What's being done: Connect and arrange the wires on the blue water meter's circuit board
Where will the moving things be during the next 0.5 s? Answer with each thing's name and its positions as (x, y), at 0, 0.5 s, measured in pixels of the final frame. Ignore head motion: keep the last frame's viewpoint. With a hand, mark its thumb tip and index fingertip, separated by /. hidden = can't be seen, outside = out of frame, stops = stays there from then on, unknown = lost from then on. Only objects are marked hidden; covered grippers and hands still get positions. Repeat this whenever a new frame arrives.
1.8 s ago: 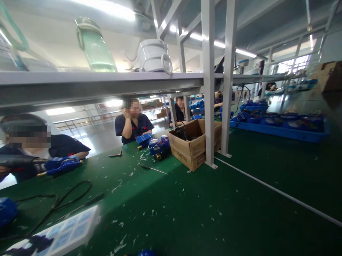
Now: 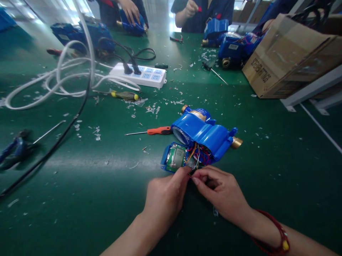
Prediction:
left hand: (186, 177)/(191, 169) (171, 168)/(162, 159)

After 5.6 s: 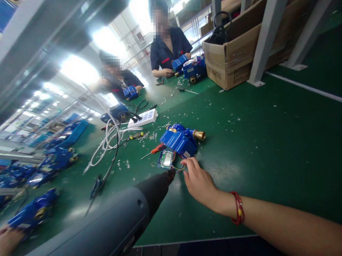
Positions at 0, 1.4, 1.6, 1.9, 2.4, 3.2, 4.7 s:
right hand: (188, 173)/(182, 165) (177, 175)/(174, 174) (175, 175)/(173, 175) (176, 174)/(173, 175) (177, 174)/(175, 176) (176, 174)/(174, 177) (174, 170)/(172, 174)

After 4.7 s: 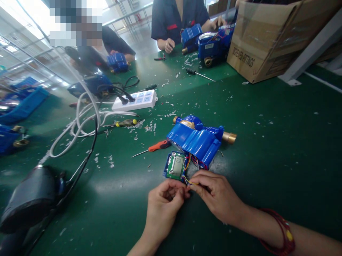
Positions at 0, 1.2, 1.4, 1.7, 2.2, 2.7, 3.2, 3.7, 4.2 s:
left hand: (186, 188)/(186, 188) (186, 188)/(185, 189) (187, 191)/(187, 189) (187, 190)/(186, 193) (185, 191)/(183, 193) (170, 189)/(172, 189) (183, 194)/(187, 182) (188, 193)/(189, 191) (184, 185)/(181, 188)
right hand: (191, 185)/(188, 191) (192, 185)/(188, 191) (191, 184)/(188, 190) (191, 185)/(187, 190) (191, 185)/(188, 192) (192, 184)/(188, 189) (191, 186)/(189, 190) (192, 184)/(192, 185) (191, 186)/(189, 187)

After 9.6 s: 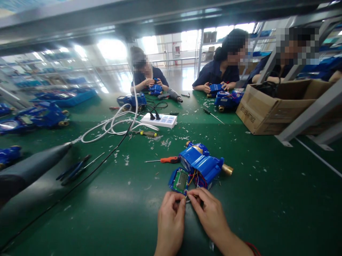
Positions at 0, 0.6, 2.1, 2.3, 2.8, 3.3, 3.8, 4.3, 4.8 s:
bundle of thin colored wires: (187, 193) (191, 196) (197, 195) (197, 193) (193, 192) (191, 190) (191, 190) (190, 190) (188, 191)
left hand: (185, 199)/(187, 201) (186, 202)/(189, 200) (192, 198)/(195, 199) (191, 197)/(193, 197) (189, 197)/(192, 196) (186, 197)/(189, 197) (186, 195)/(189, 197) (185, 195)/(189, 194) (183, 194)/(184, 192)
right hand: (191, 197)/(187, 196) (195, 204)/(192, 200) (204, 201)/(201, 199) (203, 198)/(200, 196) (197, 198)/(193, 199) (191, 195)/(190, 200) (192, 196)/(191, 201) (190, 195)/(190, 204) (190, 199)/(189, 202)

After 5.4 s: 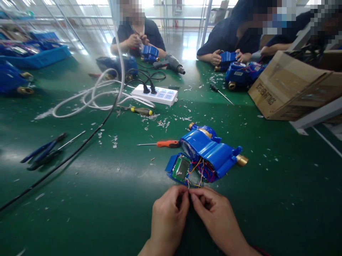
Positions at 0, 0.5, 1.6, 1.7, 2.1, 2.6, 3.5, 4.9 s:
bundle of thin colored wires: (189, 185) (190, 183) (189, 183) (189, 183) (189, 183) (189, 184) (191, 184) (197, 186)
left hand: (186, 193)/(189, 193) (187, 194)/(190, 195) (187, 195)/(189, 194) (187, 195)/(189, 194) (187, 195)/(190, 194) (187, 195)/(188, 196) (190, 195)/(192, 190) (186, 194)/(194, 184)
right hand: (192, 194)/(186, 195) (191, 189)/(188, 190) (189, 188)/(187, 190) (190, 188)/(188, 191) (189, 186)/(187, 189) (191, 187)/(190, 192) (194, 191)/(188, 191) (198, 196)/(196, 201)

